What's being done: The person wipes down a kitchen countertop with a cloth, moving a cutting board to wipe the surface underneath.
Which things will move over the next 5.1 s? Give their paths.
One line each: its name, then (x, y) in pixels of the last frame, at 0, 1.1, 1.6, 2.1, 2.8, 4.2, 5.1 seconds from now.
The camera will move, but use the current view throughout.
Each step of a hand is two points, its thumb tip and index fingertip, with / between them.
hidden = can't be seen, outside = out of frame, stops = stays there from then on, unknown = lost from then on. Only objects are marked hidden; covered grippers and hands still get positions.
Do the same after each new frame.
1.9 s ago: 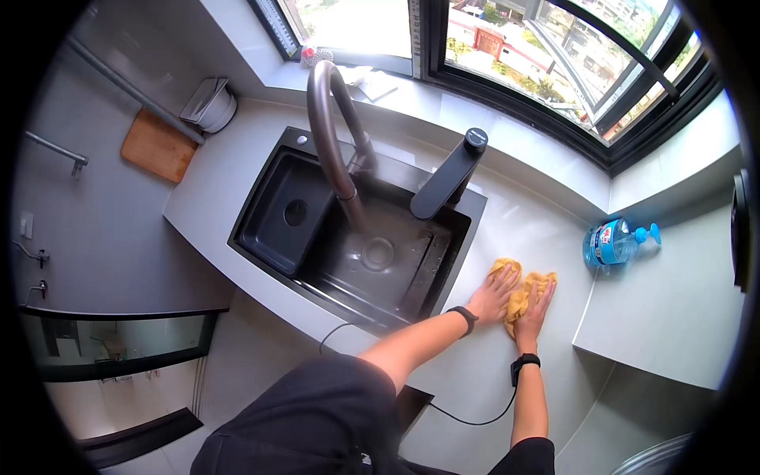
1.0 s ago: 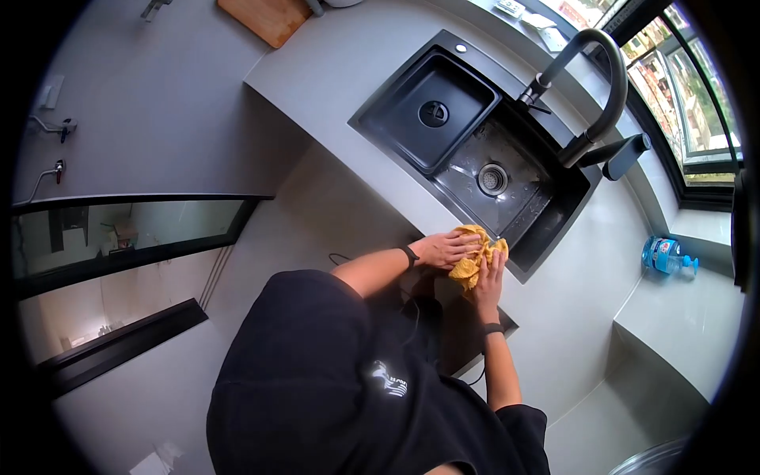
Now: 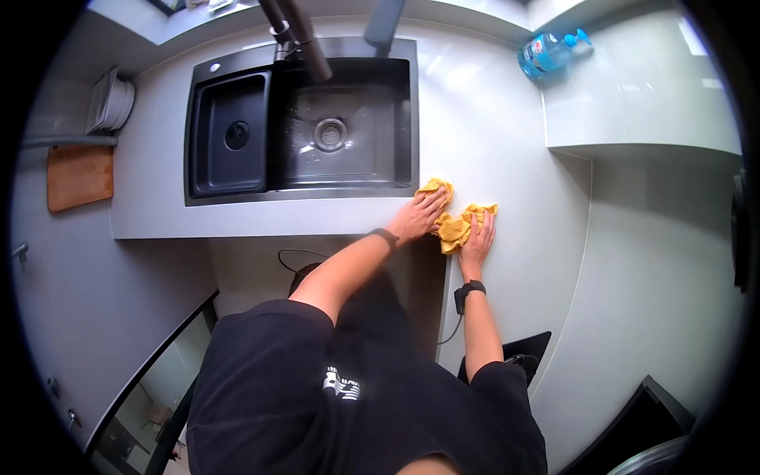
yellow cloth: (454, 221) (426, 182) (499, 186) (425, 175) (479, 291) (478, 313) (562, 302)
left hand: (438, 228)/(444, 202) (407, 165)/(414, 161) (476, 189)/(479, 176) (405, 178)/(406, 170) (464, 286)/(483, 285) (460, 308)/(480, 307) (557, 302)/(566, 295)
right hand: (468, 231)/(473, 212) (445, 196)/(441, 185) (515, 197)/(527, 180) (435, 195)/(430, 180) (472, 313)/(476, 301) (465, 323)/(469, 324) (553, 303)/(557, 306)

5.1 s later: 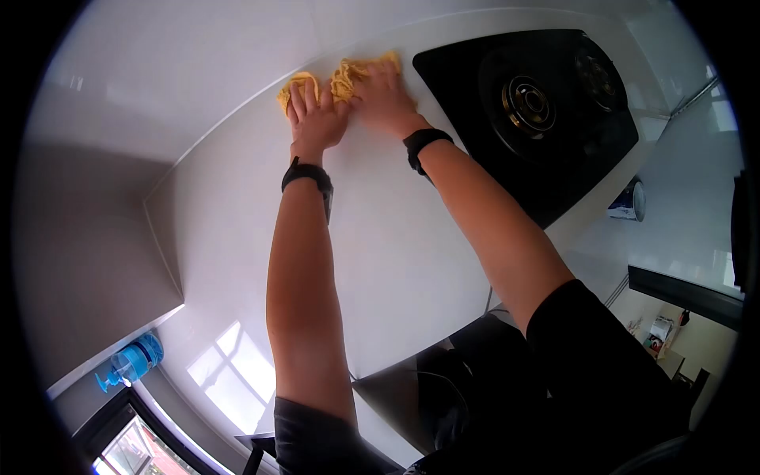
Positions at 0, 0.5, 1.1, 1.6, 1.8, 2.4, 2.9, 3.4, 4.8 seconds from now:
yellow cloth: (340, 82) (195, 218) (429, 290) (376, 115) (364, 88) (391, 181) (352, 349) (247, 293) (189, 220)
left hand: (344, 102)/(324, 82) (190, 242)/(172, 228) (420, 331)/(414, 302) (377, 148)/(360, 114) (368, 115)/(346, 86) (398, 208)/(373, 179) (360, 368)/(334, 357) (267, 311)/(240, 299) (200, 240)/(181, 233)
right hand: (350, 101)/(352, 81) (211, 234)/(202, 212) (456, 300)/(446, 286) (391, 136)/(389, 109) (378, 104)/(375, 81) (405, 198)/(400, 168) (383, 345)/(358, 337) (267, 295)/(244, 279) (204, 209)/(183, 194)

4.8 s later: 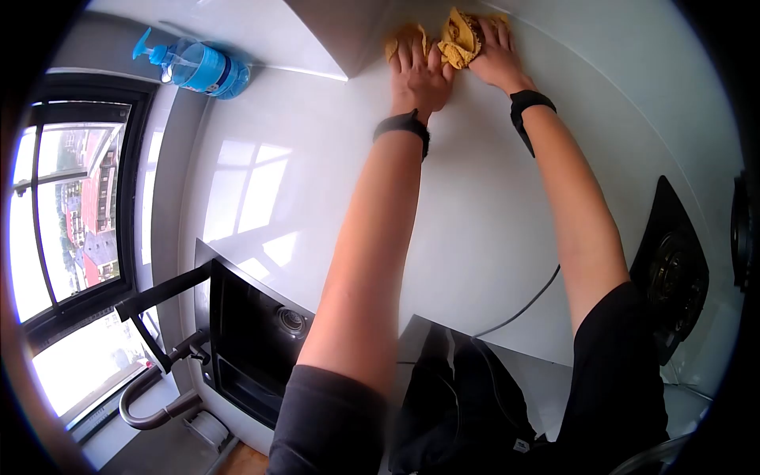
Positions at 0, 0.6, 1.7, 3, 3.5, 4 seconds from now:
yellow cloth: (451, 40) (322, 157) (255, 99) (211, 167) (209, 162) (227, 166)
left hand: (450, 63)/(434, 38) (320, 176)/(306, 150) (260, 111)/(245, 105) (219, 184)/(204, 179) (216, 176)/(203, 174) (247, 185)/(228, 177)
right hand: (466, 52)/(466, 22) (337, 193)/(337, 147) (271, 109)/(263, 86) (224, 162)/(210, 145) (219, 149)/(210, 132) (235, 161)/(218, 145)

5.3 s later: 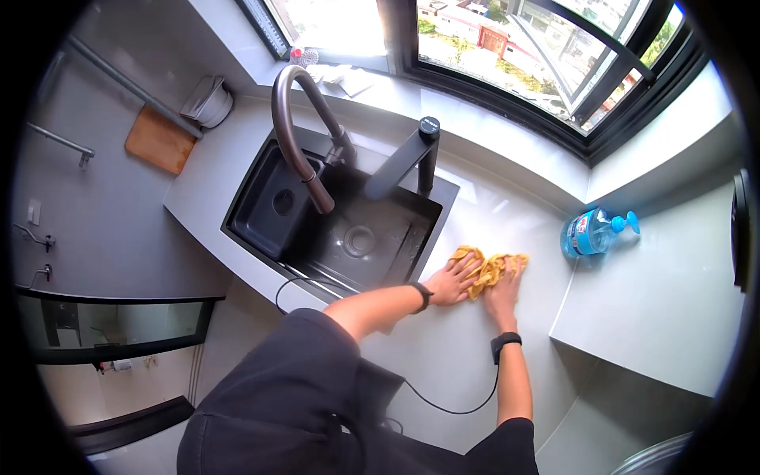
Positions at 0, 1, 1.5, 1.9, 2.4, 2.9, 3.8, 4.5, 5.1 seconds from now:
yellow cloth: (488, 270) (493, 201) (495, 190) (487, 222) (453, 344) (378, 346) (293, 298) (440, 339) (487, 255)
left hand: (466, 295)/(475, 276) (477, 200)/(478, 178) (478, 200)/(482, 175) (470, 244)/(479, 221) (434, 357)/(452, 342) (365, 353)/(377, 342) (287, 308)/(290, 287) (425, 340)/(439, 320) (470, 250)/(477, 224)
right hand: (487, 280)/(498, 261) (492, 219)/(503, 202) (499, 204)/(507, 190) (486, 235)/(492, 217) (447, 357)/(462, 340) (383, 366)/(384, 347) (300, 319)/(300, 304) (439, 361)/(450, 345) (491, 283)/(506, 267)

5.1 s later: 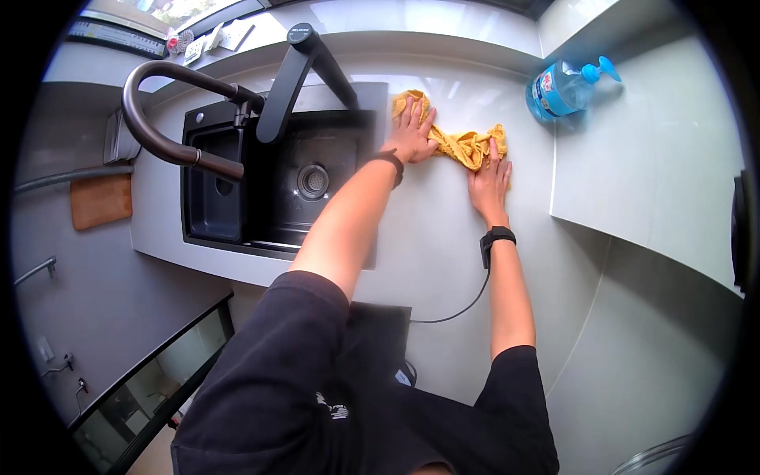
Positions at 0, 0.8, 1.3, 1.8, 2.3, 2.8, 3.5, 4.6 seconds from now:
yellow cloth: (455, 140) (451, 151) (442, 261) (308, 266) (188, 256) (196, 257) (166, 201) (164, 104)
left hand: (434, 141)/(431, 109) (445, 175)/(443, 144) (424, 281)/(444, 267) (302, 282)/(305, 266) (189, 266)/(179, 253) (202, 275)/(188, 252) (170, 205)/(161, 187) (155, 117)/(150, 101)
right hand: (469, 168)/(480, 146) (462, 165)/(464, 143) (452, 275)/(450, 258) (320, 290)/(310, 272) (205, 278)/(198, 266) (209, 282)/(205, 270) (164, 219)/(166, 210) (168, 113)/(173, 94)

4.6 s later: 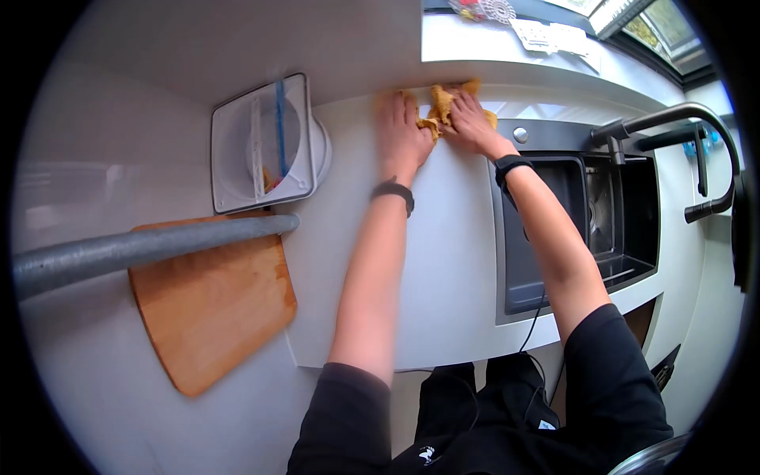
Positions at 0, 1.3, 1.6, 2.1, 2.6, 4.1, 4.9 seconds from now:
yellow cloth: (439, 110) (345, 240) (437, 203) (383, 251) (372, 321) (413, 352) (336, 350)
left hand: (421, 126)/(406, 97) (343, 256)/(322, 234) (424, 228)/(407, 200) (368, 254)/(342, 229) (364, 330)/(343, 314) (411, 362)/(399, 348) (337, 360)/(320, 348)
right hand: (440, 128)/(448, 100) (365, 253)/(351, 241) (457, 207)/(451, 188) (407, 268)/(401, 253) (393, 339)/(383, 329) (436, 359)/(427, 350) (352, 362)/(343, 352)

